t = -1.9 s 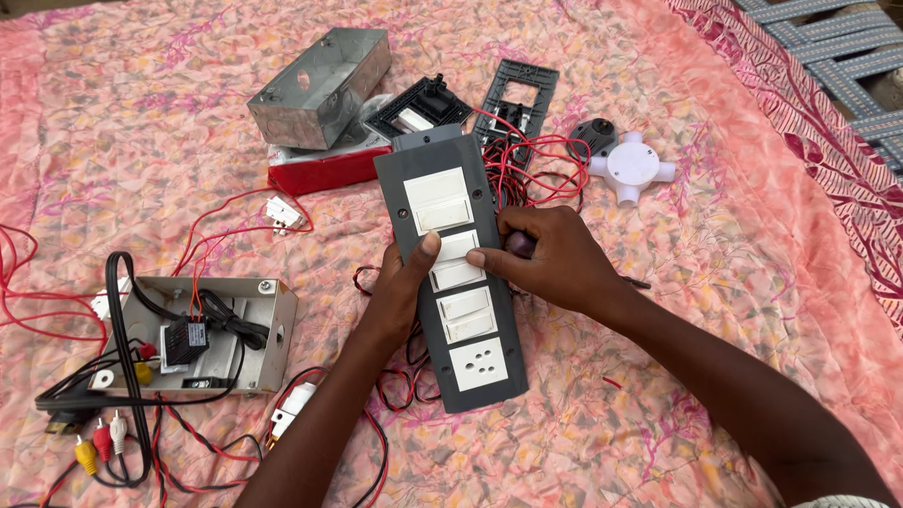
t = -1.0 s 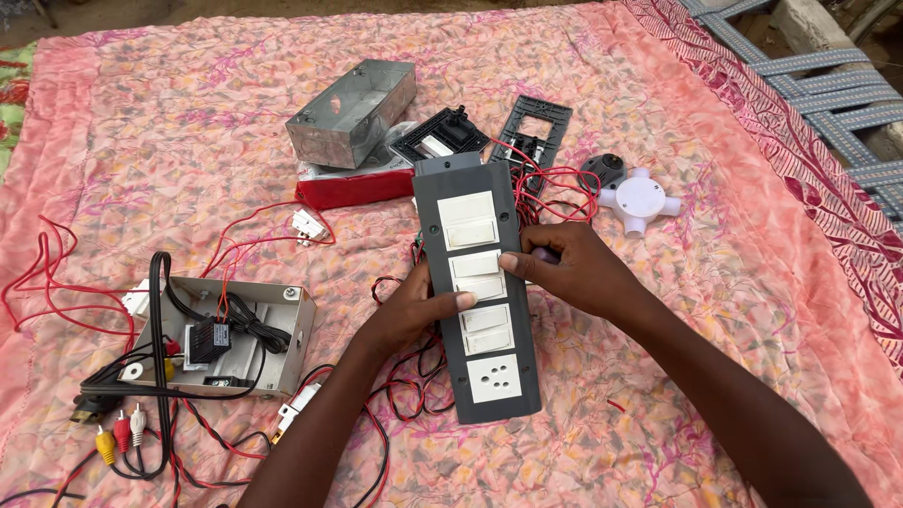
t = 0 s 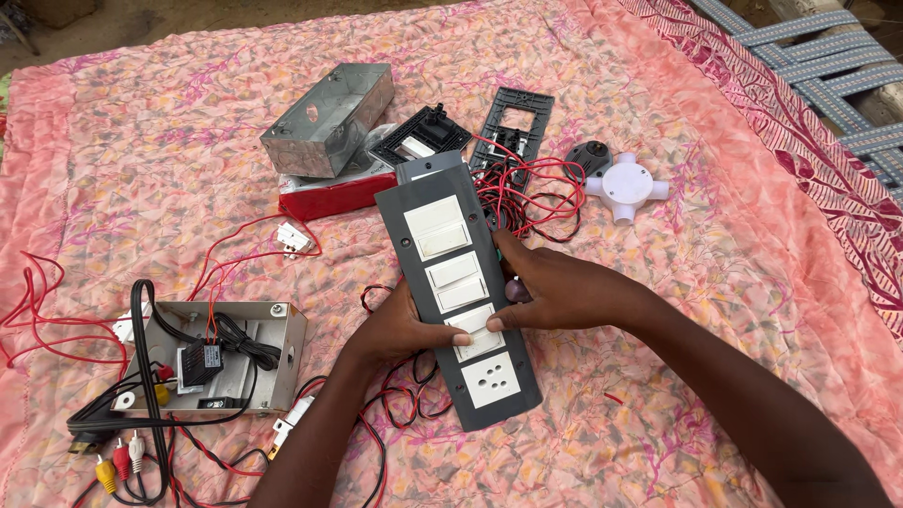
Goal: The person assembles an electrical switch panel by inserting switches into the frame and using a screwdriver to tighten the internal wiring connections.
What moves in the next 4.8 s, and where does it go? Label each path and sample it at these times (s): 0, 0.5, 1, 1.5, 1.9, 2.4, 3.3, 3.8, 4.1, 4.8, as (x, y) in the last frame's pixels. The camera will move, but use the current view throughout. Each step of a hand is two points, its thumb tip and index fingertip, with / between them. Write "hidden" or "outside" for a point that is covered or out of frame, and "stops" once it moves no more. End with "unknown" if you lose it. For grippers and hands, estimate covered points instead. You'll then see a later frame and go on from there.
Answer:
dark grey switch panel with white switches: (459, 294) (459, 293) (460, 296) (461, 296) (460, 297) (460, 295) (466, 291) (486, 301) stops
purple-handled screwdriver: (515, 289) (516, 290) (509, 293) (503, 297) (500, 299) (511, 282) (531, 250) (560, 239) (554, 248) (545, 251)
left hand: (463, 342)/(468, 271) (461, 331)/(461, 269) (462, 332)/(465, 272) (463, 334)/(466, 271) (464, 332)/(466, 273) (467, 331)/(469, 277) (449, 298)/(457, 252) (461, 271)/(455, 223) (465, 277)/(465, 249) (466, 289)/(464, 274)
right hand: (491, 331)/(490, 241) (496, 347)/(489, 230) (489, 353)/(487, 221) (477, 348)/(496, 203) (466, 352)/(498, 207) (470, 344)/(498, 210) (493, 262)/(509, 266) (514, 253)/(508, 241) (505, 270)/(498, 230) (502, 258)/(501, 249)

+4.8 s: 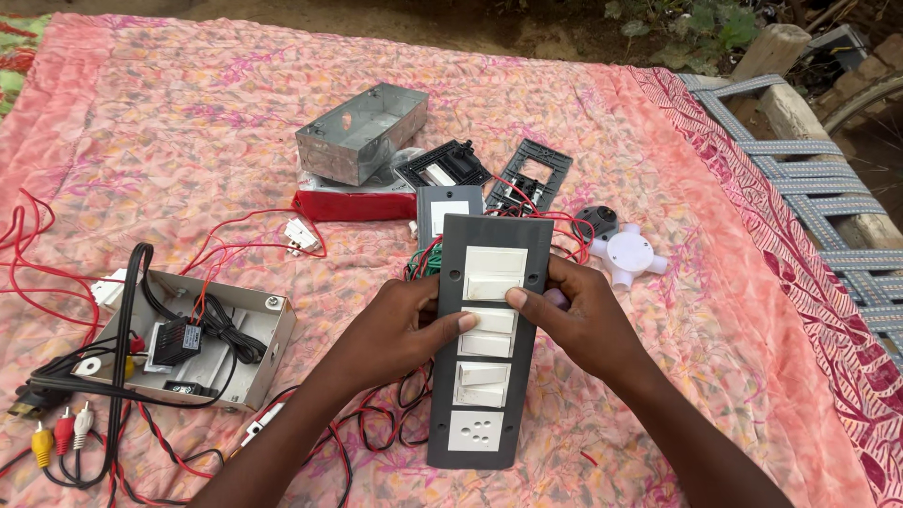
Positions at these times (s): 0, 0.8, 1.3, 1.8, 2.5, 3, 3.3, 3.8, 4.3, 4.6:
dark grey switch panel with white switches: (485, 340) (484, 346) (481, 341) (461, 296) (460, 299) (466, 296) (474, 300) (483, 305) (481, 305) (473, 312)
purple-handled screwdriver: (555, 298) (538, 320) (545, 312) (522, 329) (520, 327) (530, 302) (537, 292) (553, 286) (549, 291) (555, 309)
left hand: (474, 320)/(471, 306) (477, 383)/(467, 258) (470, 341)/(461, 255) (454, 304)/(438, 238) (456, 315)/(439, 241) (458, 312)/(443, 232) (498, 337)/(413, 229) (512, 343)/(422, 235) (464, 301)/(443, 237) (464, 293)/(462, 286)
right hand: (514, 297)/(510, 288) (502, 356)/(508, 244) (506, 348)/(497, 269) (490, 359)/(480, 309) (490, 353)/(487, 317) (498, 314)/(504, 303) (509, 291)/(504, 266) (508, 295)/(523, 278) (515, 292)/(521, 282) (507, 313)/(517, 296)

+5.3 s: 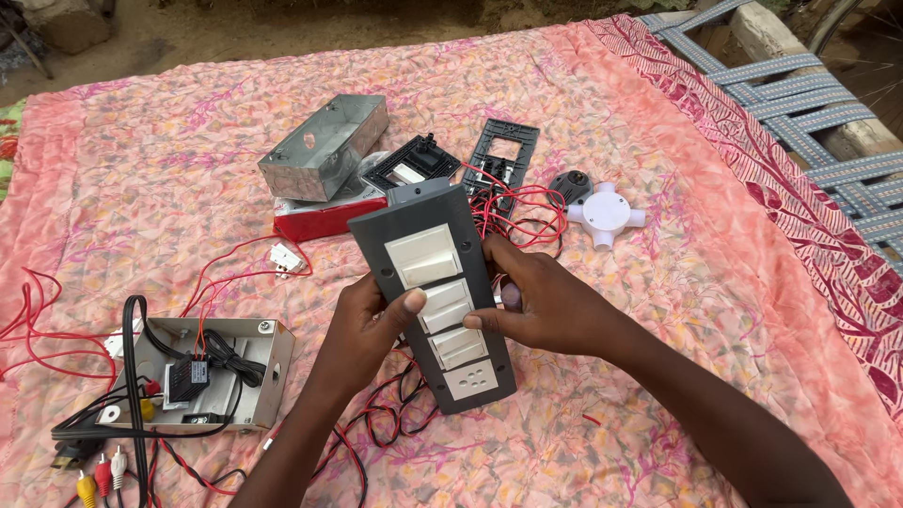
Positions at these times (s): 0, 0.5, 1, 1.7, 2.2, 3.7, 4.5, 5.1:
dark grey switch panel with white switches: (440, 302) (440, 295) (441, 296) (436, 299) (435, 311) (422, 330) (442, 327) (435, 326)
purple-handled screwdriver: (509, 296) (500, 296) (479, 310) (494, 291) hidden hidden hidden hidden
left hand: (418, 291)/(427, 277) (445, 349)/(423, 265) (444, 336)/(421, 257) (422, 298)/(425, 271) (402, 282)/(424, 278) (406, 283)/(418, 296) (432, 362)/(434, 278) (419, 381)/(414, 248)
right hand: (468, 323)/(474, 266) (474, 334)/(473, 257) (453, 355)/(481, 225) (454, 293)/(463, 264) (457, 298)/(471, 298) (443, 325)/(432, 282) (457, 329)/(457, 287) (457, 365)/(446, 277)

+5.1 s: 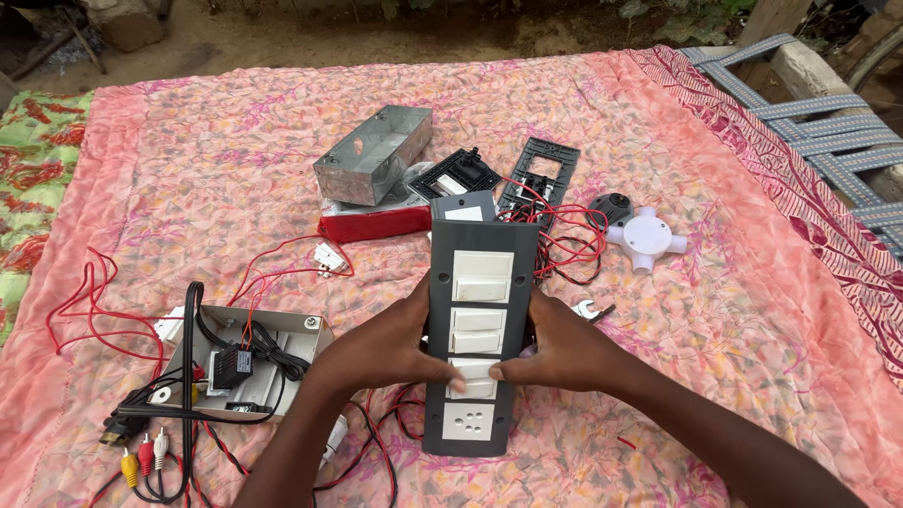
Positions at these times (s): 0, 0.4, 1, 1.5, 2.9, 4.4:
dark grey switch panel with white switches: (477, 336) (466, 327) (463, 326) (478, 336) (439, 344) (398, 370)
purple-handled screwdriver: hidden hidden hidden hidden (698, 279) (687, 364)
left hand: (461, 389)/(461, 258) (461, 329)/(455, 244) (460, 329)/(454, 265) (472, 318)/(470, 291) (422, 284)/(473, 277) (337, 377)/(432, 242)
right hand: (496, 377)/(487, 288) (479, 389)/(475, 294) (484, 353)/(472, 301) (495, 329)/(493, 323) (701, 273)/(693, 249) (784, 434)/(744, 388)

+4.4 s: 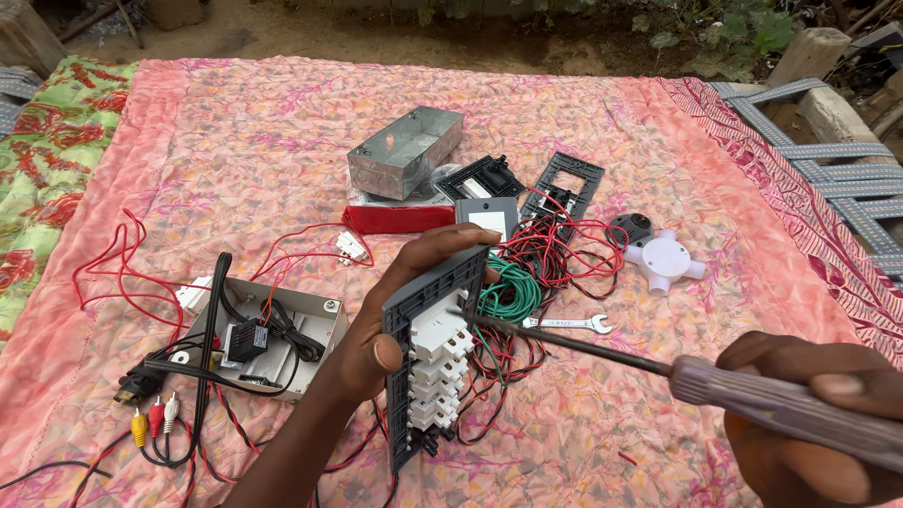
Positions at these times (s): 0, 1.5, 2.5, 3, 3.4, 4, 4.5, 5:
dark grey switch panel with white switches: (430, 353) (448, 370) (467, 367) (473, 344) (471, 343) (454, 344) (419, 333) (412, 321)
purple-handled screwdriver: (713, 385) (700, 411) (670, 237) (693, 329) (681, 353) (669, 342) (595, 310) (574, 340)
left hand: (379, 349)/(472, 234) (436, 365)/(522, 301) (462, 367)/(537, 279) (439, 362)/(535, 290) (441, 362)/(534, 297) (421, 357)/(517, 304) (366, 286)/(462, 233) (337, 247)/(426, 196)
right hand: (809, 467)/(770, 416) (772, 451)/(803, 398) (702, 220)/(724, 164) (838, 356)/(819, 284) (859, 353)/(804, 336) (810, 448)/(742, 384) (626, 352)/(628, 296) (610, 375)/(611, 317)

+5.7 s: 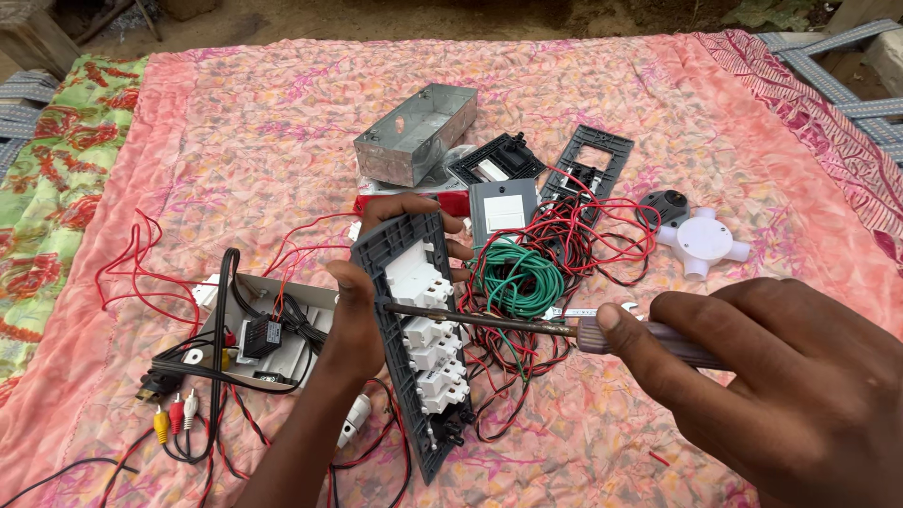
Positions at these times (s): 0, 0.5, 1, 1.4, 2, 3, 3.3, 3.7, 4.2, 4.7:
dark grey switch panel with white switches: (419, 336) (392, 322) (406, 325) (396, 324) (393, 337) (430, 336) (420, 339) (433, 337) (479, 365) (472, 363)
purple-handled screwdriver: (578, 333) (551, 348) (558, 343) (534, 345) (501, 360) (637, 353) (671, 370) (682, 376) (703, 406) (663, 397)
left hand: (331, 272)/(429, 206) (270, 285)/(388, 202) (305, 285)/(411, 206) (292, 273)/(394, 201) (308, 304)/(396, 221) (403, 395)/(496, 265) (401, 386)/(489, 265) (437, 380)/(499, 272) (495, 441)/(520, 333) (476, 438)/(524, 323)
right hand: (672, 380)/(618, 317) (587, 380)/(590, 333) (607, 340)/(602, 344) (549, 369)/(576, 329) (618, 371)/(526, 333) (607, 390)/(538, 356) (612, 390)/(572, 362) (598, 399)/(567, 367) (622, 429)/(580, 389) (669, 418)/(615, 384)

